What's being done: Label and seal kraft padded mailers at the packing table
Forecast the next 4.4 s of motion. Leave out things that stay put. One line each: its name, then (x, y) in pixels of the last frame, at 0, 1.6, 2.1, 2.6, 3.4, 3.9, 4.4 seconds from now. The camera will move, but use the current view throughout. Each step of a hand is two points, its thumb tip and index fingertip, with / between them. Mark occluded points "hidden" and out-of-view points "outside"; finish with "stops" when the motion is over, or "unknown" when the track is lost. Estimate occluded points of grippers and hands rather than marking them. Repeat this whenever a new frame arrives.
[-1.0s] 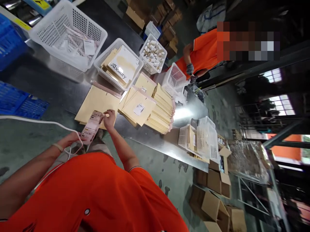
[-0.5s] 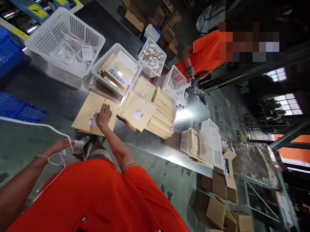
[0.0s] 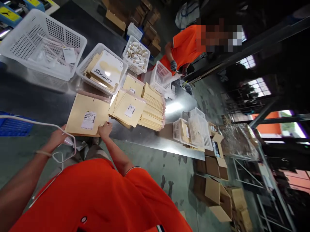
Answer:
kraft padded mailer: (89, 116) (129, 109) (129, 109) (129, 109) (129, 109) (129, 109) hidden
stack of shipping labels: (69, 140) (62, 150) (77, 147) (70, 150) (67, 141) (64, 145) hidden
white shipping label: (89, 120) (129, 112) (129, 112) (129, 112) (129, 112) (129, 112) hidden
white shipping label: hidden (63, 149) (85, 127) (89, 120) (86, 116) (93, 117) hidden
left hand: (72, 132)/(68, 126) (68, 151)/(63, 145) (79, 149)/(76, 147) (72, 147)/(67, 149) (67, 134)/(61, 125) (67, 135)/(65, 126) unknown
right hand: (102, 126)/(105, 122) (64, 146)/(67, 147) (95, 123)/(91, 122) (91, 115)/(94, 106) (98, 123)/(103, 118) (104, 121)/(105, 121) unknown

